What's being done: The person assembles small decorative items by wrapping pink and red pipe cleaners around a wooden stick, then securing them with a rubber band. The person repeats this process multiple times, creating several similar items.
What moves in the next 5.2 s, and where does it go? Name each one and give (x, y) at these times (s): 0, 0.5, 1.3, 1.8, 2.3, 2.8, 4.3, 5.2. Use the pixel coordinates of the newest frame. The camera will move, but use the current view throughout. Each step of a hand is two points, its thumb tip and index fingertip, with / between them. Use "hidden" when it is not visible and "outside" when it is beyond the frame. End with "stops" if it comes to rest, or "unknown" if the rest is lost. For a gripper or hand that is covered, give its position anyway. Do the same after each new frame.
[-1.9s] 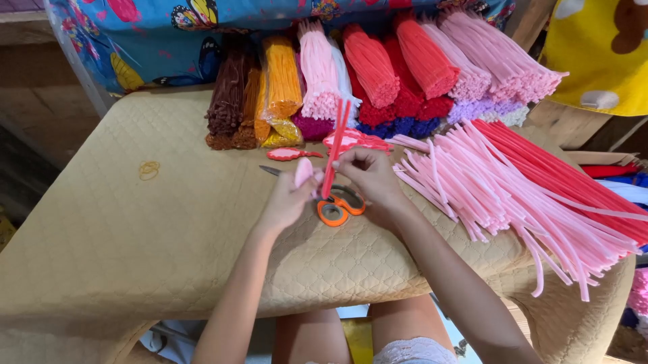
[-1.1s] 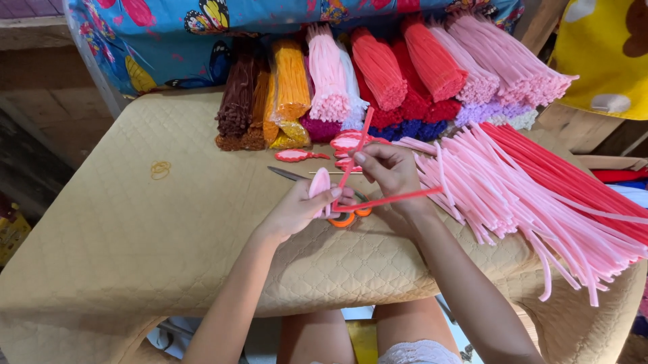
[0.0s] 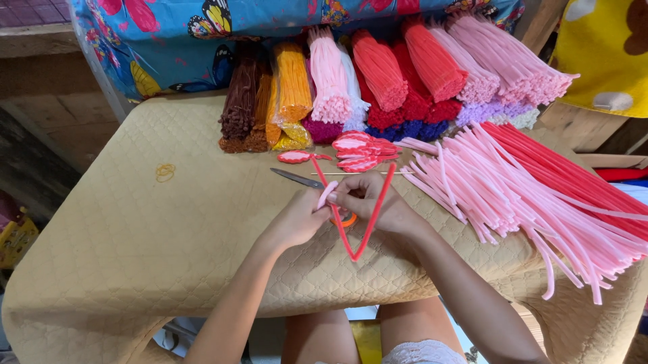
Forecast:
red pipe cleaner: (354, 255) (375, 256) (362, 247) (325, 197) (335, 195) (345, 200) (338, 198) (358, 215)
bunch of short pink pipe cleaners: (327, 194) (334, 203) (321, 199) (314, 197) (321, 202) (323, 205) (310, 221) (322, 222)
left hand: (328, 217)/(338, 217) (338, 211)/(334, 232) (335, 208)/(337, 222) (302, 204)/(309, 213) (313, 205)/(319, 217) (327, 210)/(332, 217) (324, 199)/(328, 204) (346, 222)/(338, 228)
right hand: (329, 198)/(330, 204) (339, 199)/(336, 195) (336, 204)/(333, 189) (419, 133)/(423, 118) (332, 203)/(322, 193) (340, 202)/(336, 200) (352, 227)/(350, 219) (358, 215)/(359, 222)

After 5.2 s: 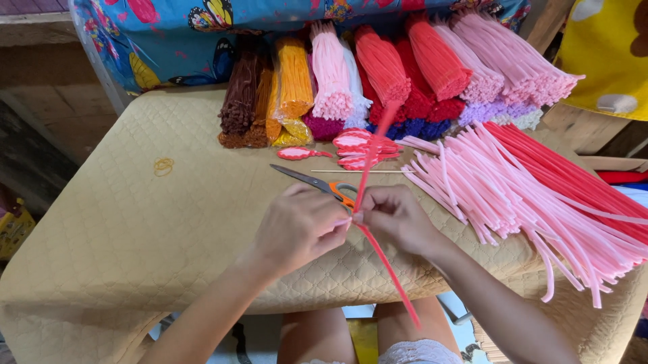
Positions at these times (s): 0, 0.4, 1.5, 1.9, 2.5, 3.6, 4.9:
red pipe cleaner: (358, 214) (380, 208) (309, 157) (344, 185) (336, 187) (311, 180) (340, 199)
bunch of short pink pipe cleaners: (322, 221) (329, 221) (315, 184) (342, 211) (335, 216) (307, 210) (338, 231)
thin wooden stick: (357, 171) (357, 171) (362, 176) (337, 178) (323, 187) (297, 183) (336, 200)
left hand: (347, 221)/(338, 227) (343, 228)/(348, 221) (304, 165)/(313, 163) (347, 189)/(346, 186) (334, 186)/(332, 190) (305, 183)/(306, 186) (344, 201)/(345, 199)
right hand: (358, 215)/(360, 221) (354, 212)/(350, 208) (388, 168)/(386, 163) (373, 181)/(362, 176) (385, 173)/(381, 160) (368, 220)/(357, 214) (368, 164)/(366, 162)

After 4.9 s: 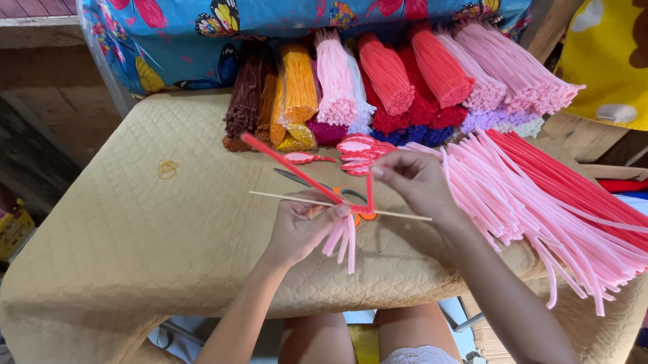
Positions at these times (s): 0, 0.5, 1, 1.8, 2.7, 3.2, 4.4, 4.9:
red pipe cleaner: (344, 205) (346, 210) (342, 213) (323, 188) (337, 198) (343, 193) (356, 210) (351, 205)
bunch of short pink pipe cleaners: (342, 237) (341, 240) (337, 240) (330, 220) (339, 222) (341, 217) (359, 226) (360, 220)
thin wooden stick: (340, 206) (340, 210) (333, 213) (322, 190) (319, 207) (333, 190) hidden hidden
left hand: (348, 207)/(350, 205) (346, 213)/(347, 207) (340, 212)/(340, 206) (321, 189)/(325, 188) (341, 203)/(339, 200) (348, 206)/(331, 180) (339, 208)/(340, 214) (332, 212)/(330, 215)
right hand: (372, 171)/(371, 169) (373, 180)/(373, 176) (375, 189)/(373, 185) (365, 204)/(363, 203) (377, 196)/(378, 191) (356, 197)/(348, 192) (363, 211)/(362, 211) (367, 204)/(360, 202)

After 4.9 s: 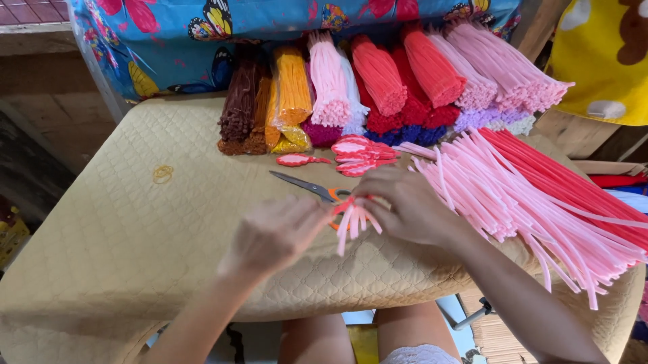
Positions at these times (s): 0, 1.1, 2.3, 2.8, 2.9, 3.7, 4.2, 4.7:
red pipe cleaner: (344, 205) (340, 201) (362, 184) (367, 180) (366, 182) (349, 176) (342, 128) (325, 130)
bunch of short pink pipe cleaners: (354, 220) (349, 221) (363, 212) (368, 208) (368, 206) (354, 165) (345, 151) (328, 156)
thin wooden stick: hidden hidden (345, 184) (352, 178) (350, 181) (329, 174) (329, 123) (304, 128)
left hand: (326, 213)/(324, 216) (318, 198)/(316, 195) (336, 213)/(339, 213) (337, 202)/(340, 202) (337, 193)/(340, 197) (328, 182)/(334, 194) (348, 135)/(335, 123) (333, 131)/(328, 125)
right hand: (361, 204)/(353, 202) (356, 202)/(347, 202) (374, 186)/(366, 186) (380, 183)/(374, 180) (378, 186)/(372, 180) (371, 189)/(365, 178) (352, 137)/(348, 131) (360, 129)/(353, 126)

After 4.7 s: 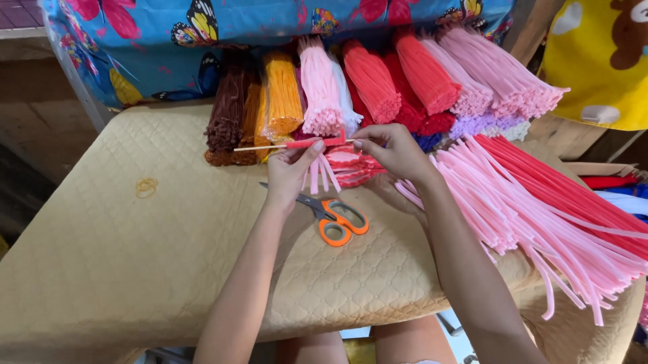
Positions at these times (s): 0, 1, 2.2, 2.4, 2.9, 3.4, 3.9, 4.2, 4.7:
red pipe cleaner: (318, 144) (338, 154) (340, 148) (351, 148) (354, 144) (352, 148) (345, 159) stops
bunch of short pink pipe cleaners: (322, 171) (336, 183) (346, 173) (355, 172) (353, 169) (353, 175) (351, 181) stops
thin wooden stick: (296, 146) (368, 187) stops
left hand: (326, 145)/(321, 138) (343, 165)/(323, 139) (343, 161)/(325, 141) (314, 149)/(309, 115) (338, 161)/(330, 157) (351, 161)/(355, 164) (353, 176)/(356, 176) (347, 172)/(351, 173) (318, 156)/(335, 138)
right hand: (355, 142)/(348, 139) (360, 154)/(356, 128) (337, 157)/(337, 151) (354, 154)/(353, 151) (356, 152)/(355, 149) (351, 156)/(350, 156) (354, 164)/(350, 152) (350, 164)/(349, 161) (354, 165)/(355, 162)

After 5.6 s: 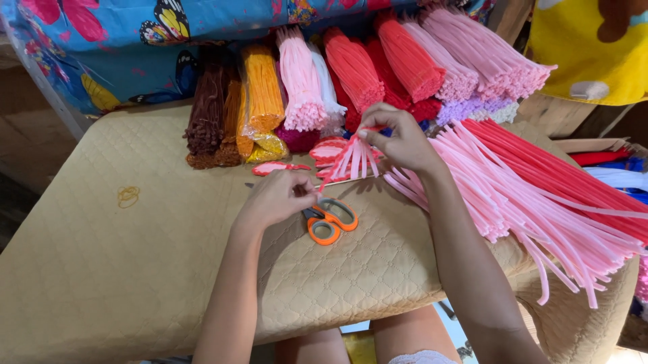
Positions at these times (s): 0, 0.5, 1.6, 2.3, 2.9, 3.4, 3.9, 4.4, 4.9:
red pipe cleaner: (351, 142) (323, 153) (262, 135) (344, 164) (331, 166) (351, 191) (337, 170) (329, 168) (281, 151)
bunch of short pink pipe cleaners: (356, 159) (325, 181) (271, 155) (328, 178) (332, 186) (340, 210) (334, 196) (330, 194) (299, 164)
left hand: (315, 201)/(310, 204) (325, 171)/(323, 151) (250, 129)/(253, 132) (338, 161)/(328, 138) (354, 185)/(364, 175) (367, 230)/(368, 225) (355, 200)/(368, 212) (351, 205)/(373, 203) (321, 153)/(337, 135)
right hand: (360, 135)/(359, 132) (337, 140)/(325, 136) (337, 161)/(338, 158) (340, 163)/(338, 161) (336, 165)/(333, 158) (360, 197)/(337, 188) (343, 189)/(331, 178) (336, 179)/(327, 168) (329, 148)/(330, 138)

